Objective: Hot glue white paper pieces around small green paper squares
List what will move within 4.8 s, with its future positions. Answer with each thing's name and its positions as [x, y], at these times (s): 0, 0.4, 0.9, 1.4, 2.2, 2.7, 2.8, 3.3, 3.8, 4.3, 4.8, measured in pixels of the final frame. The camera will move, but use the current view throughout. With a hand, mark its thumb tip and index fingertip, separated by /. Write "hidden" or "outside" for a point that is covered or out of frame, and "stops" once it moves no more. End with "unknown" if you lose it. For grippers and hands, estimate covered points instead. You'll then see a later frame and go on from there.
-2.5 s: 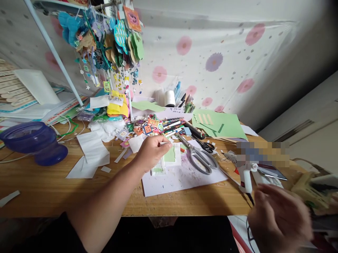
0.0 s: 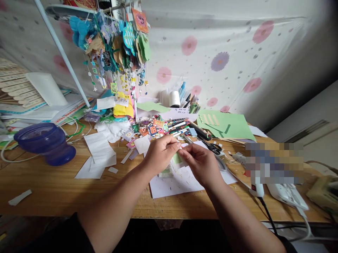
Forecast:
white hot glue gun: [256, 179] [256, 179] [256, 179] [256, 179] [256, 170] [236, 172] [226, 171] [214, 167] [212, 171] [215, 170] [214, 177]
small green paper square with white paper border: [177, 159] [176, 155] [179, 154] [179, 161] [179, 150] [180, 149] [179, 150] [178, 150] [178, 148] stops
left hand: [181, 143]/[177, 150] [177, 140]/[173, 148] [179, 144]/[175, 149] [184, 159]/[181, 161] [181, 147]/[176, 151] [178, 146]/[177, 150] [178, 146]/[178, 150] [176, 147]/[178, 150] [174, 146]/[175, 150] [174, 146]/[175, 150] [173, 145]/[172, 149]
right hand: [179, 150]/[183, 157] [180, 153]/[183, 160] [186, 152]/[188, 158] [184, 156]/[184, 160] [245, 176]/[253, 178] [218, 177]/[216, 173] [209, 175]/[208, 171] [201, 171]/[203, 176] [203, 176]/[201, 177] [204, 174]/[202, 176] [204, 179]/[207, 186]

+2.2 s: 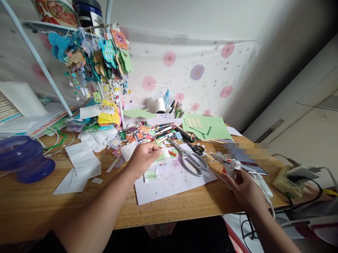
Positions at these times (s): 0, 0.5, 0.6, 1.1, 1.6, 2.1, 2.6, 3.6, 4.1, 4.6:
white hot glue gun: [230, 167] [206, 170] [196, 170] [185, 168] [182, 171] [182, 170] [180, 176] [176, 173] [205, 173] [223, 173]
right hand: [223, 173]/[230, 174] [197, 176]/[196, 173] [188, 176]/[188, 172] [182, 172]/[185, 177] [183, 177]/[183, 178] [184, 175]/[183, 177] [184, 180]/[188, 186] [183, 178]/[187, 181] unknown

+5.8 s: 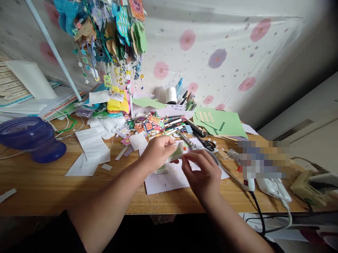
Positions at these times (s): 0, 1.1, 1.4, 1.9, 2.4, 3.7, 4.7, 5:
left hand: [180, 146]/[176, 151] [185, 156]/[183, 150] [177, 153]/[182, 152] [179, 153]/[182, 149] [186, 150]/[182, 148] [180, 157]/[182, 153] [180, 156]/[181, 152] [182, 146]/[175, 153]
right hand: [185, 157]/[183, 159] [186, 152]/[188, 159] [186, 153]/[188, 159] [184, 155]/[182, 154] [184, 162]/[178, 157] [181, 147]/[182, 153] [184, 143]/[182, 152] [180, 145]/[182, 153]

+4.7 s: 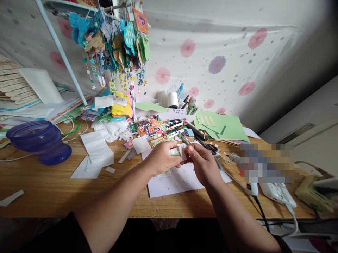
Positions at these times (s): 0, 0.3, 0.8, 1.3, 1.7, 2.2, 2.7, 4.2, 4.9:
white hot glue gun: [250, 177] [250, 177] [250, 177] [250, 177] [250, 177] [250, 177] [249, 170] [211, 165] [216, 166]
small green paper square with white paper border: [178, 152] [178, 159] [184, 166] [185, 171] [183, 168] [188, 168] [185, 151] [182, 148] [182, 151]
left hand: [183, 159]/[183, 155] [185, 149]/[178, 155] [185, 146]/[180, 152] [188, 155]/[179, 162] [187, 153]/[179, 160] [188, 152]/[180, 161] [181, 139]/[175, 146] [176, 139]/[176, 148] [176, 143]/[173, 150]
right hand: [187, 147]/[185, 155] [183, 148]/[185, 156] [185, 153]/[186, 161] [184, 158]/[185, 164] [187, 154]/[188, 164] [205, 157]/[199, 159] [242, 173]/[250, 178] [198, 168]/[195, 166] [205, 169]/[201, 167]

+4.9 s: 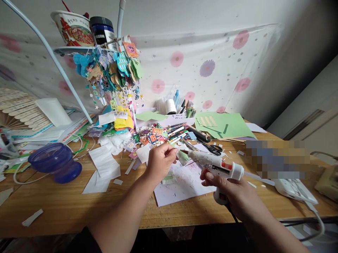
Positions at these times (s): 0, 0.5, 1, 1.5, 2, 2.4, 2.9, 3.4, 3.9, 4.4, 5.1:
white hot glue gun: [218, 168] [217, 168] [223, 169] [219, 166] [222, 168] [220, 166] [221, 169] [223, 170] [221, 171] [230, 173] [224, 173]
small green paper square with white paper border: [183, 156] [184, 157] [184, 157] [187, 159] [186, 161] [186, 164] [185, 168] [186, 169] [186, 172] [186, 168] [183, 166]
left hand: [176, 149]/[175, 156] [177, 147]/[177, 156] [177, 146]/[176, 155] [180, 149]/[179, 157] [180, 150]/[178, 159] [181, 149]/[178, 162] [185, 152]/[180, 163] [184, 153]/[179, 164] [187, 156]/[180, 165] [187, 153]/[178, 162] [182, 149]/[175, 158]
right hand: [205, 172]/[204, 171] [202, 171]/[200, 170] [212, 174]/[207, 175] [211, 169]/[207, 180] [212, 174]/[212, 183] [211, 173]/[210, 180] [213, 176]/[212, 184] [215, 178]/[214, 188] [214, 178]/[214, 189] [222, 181]/[220, 193] [213, 180]/[212, 184]

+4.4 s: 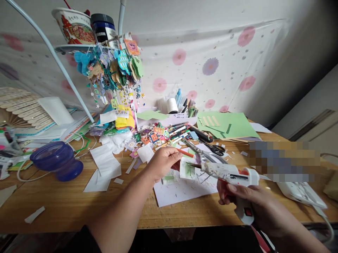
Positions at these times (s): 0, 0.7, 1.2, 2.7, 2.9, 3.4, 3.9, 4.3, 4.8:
white hot glue gun: [233, 176] [227, 176] hidden [224, 172] [232, 177] [229, 174] [233, 174] [229, 182] [230, 182]
small green paper square with white paper border: [187, 169] [184, 166] [181, 164] [182, 170] [184, 167] [182, 165] [182, 163] [184, 163] [185, 164]
left hand: [188, 154]/[179, 163] [183, 150]/[175, 159] [181, 149]/[174, 157] [185, 152]/[176, 160] [184, 151]/[177, 158] [183, 149]/[177, 156] [181, 147]/[177, 153] [182, 147]/[178, 155] [184, 148]/[179, 156]
right hand: [224, 184]/[222, 196] [215, 181]/[214, 186] unknown

